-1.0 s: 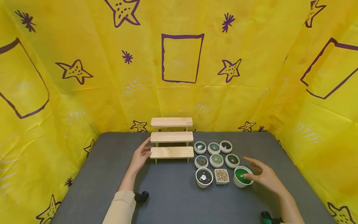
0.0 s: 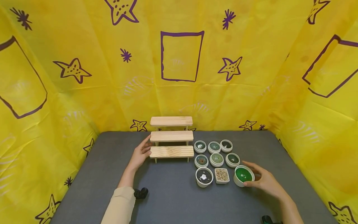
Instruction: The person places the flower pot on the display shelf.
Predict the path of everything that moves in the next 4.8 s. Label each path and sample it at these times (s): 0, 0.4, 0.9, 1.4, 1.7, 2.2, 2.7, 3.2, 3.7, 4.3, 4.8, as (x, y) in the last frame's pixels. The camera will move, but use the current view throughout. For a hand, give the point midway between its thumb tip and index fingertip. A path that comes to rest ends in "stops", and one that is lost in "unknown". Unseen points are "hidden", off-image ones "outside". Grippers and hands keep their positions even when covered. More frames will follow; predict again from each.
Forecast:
white round pot with green filling: (243, 176) (243, 176) (244, 175) (242, 169) (240, 162) (230, 151) (212, 141) (198, 132) (185, 127) (172, 121) (164, 115)
right hand: (242, 174) (241, 175) (243, 175) (241, 169) (238, 162) (228, 150) (210, 139) (195, 130) (182, 126) (169, 118) (161, 113)

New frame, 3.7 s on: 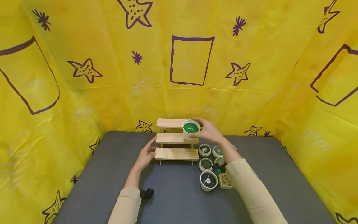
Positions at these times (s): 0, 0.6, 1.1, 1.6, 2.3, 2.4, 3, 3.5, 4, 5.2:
white round pot with green filling: (191, 129) (179, 123) (171, 117) (168, 118) (166, 117) stops
right hand: (188, 128) (175, 120) (168, 114) (165, 115) (164, 114) (164, 114) (163, 113) (164, 113) (169, 112) (204, 128)

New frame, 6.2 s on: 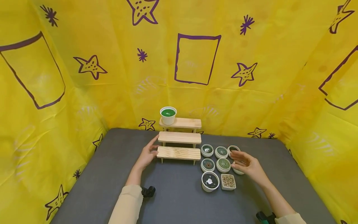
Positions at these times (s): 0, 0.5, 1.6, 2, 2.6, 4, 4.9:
white square pot with pebbles: (228, 182) (228, 182) (230, 182) (229, 181) (229, 181) (233, 170) (219, 155)
right hand: (231, 160) (235, 173) (232, 184) (232, 184) (231, 184) (235, 172) (221, 156)

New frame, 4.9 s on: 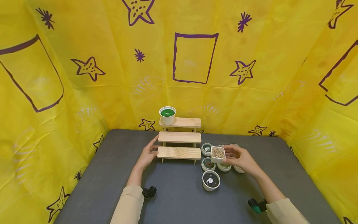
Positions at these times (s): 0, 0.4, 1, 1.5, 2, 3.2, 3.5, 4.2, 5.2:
white square pot with pebbles: (218, 154) (211, 148) (201, 131) (197, 125) (196, 121) (186, 119) (185, 118) (182, 117) (182, 117)
right hand: (221, 155) (215, 148) (205, 132) (200, 126) (198, 122) (188, 119) (187, 117) (185, 116) (189, 117)

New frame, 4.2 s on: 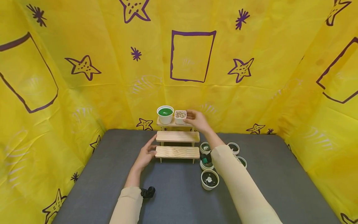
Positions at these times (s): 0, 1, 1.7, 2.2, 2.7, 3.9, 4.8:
right hand: (183, 116) (187, 116) (196, 119) (204, 128) (211, 144) (214, 167) (210, 180)

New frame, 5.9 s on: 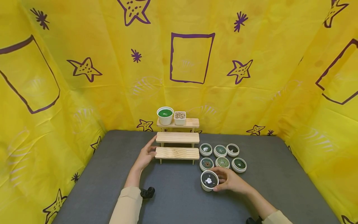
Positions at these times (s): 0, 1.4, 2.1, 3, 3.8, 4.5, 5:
white round pot with black filling: (209, 181) (208, 173) (205, 160) (205, 155) (206, 141) (203, 126) (200, 122)
right hand: (210, 182) (208, 174) (205, 160) (205, 155) (206, 140) (204, 125) (200, 121)

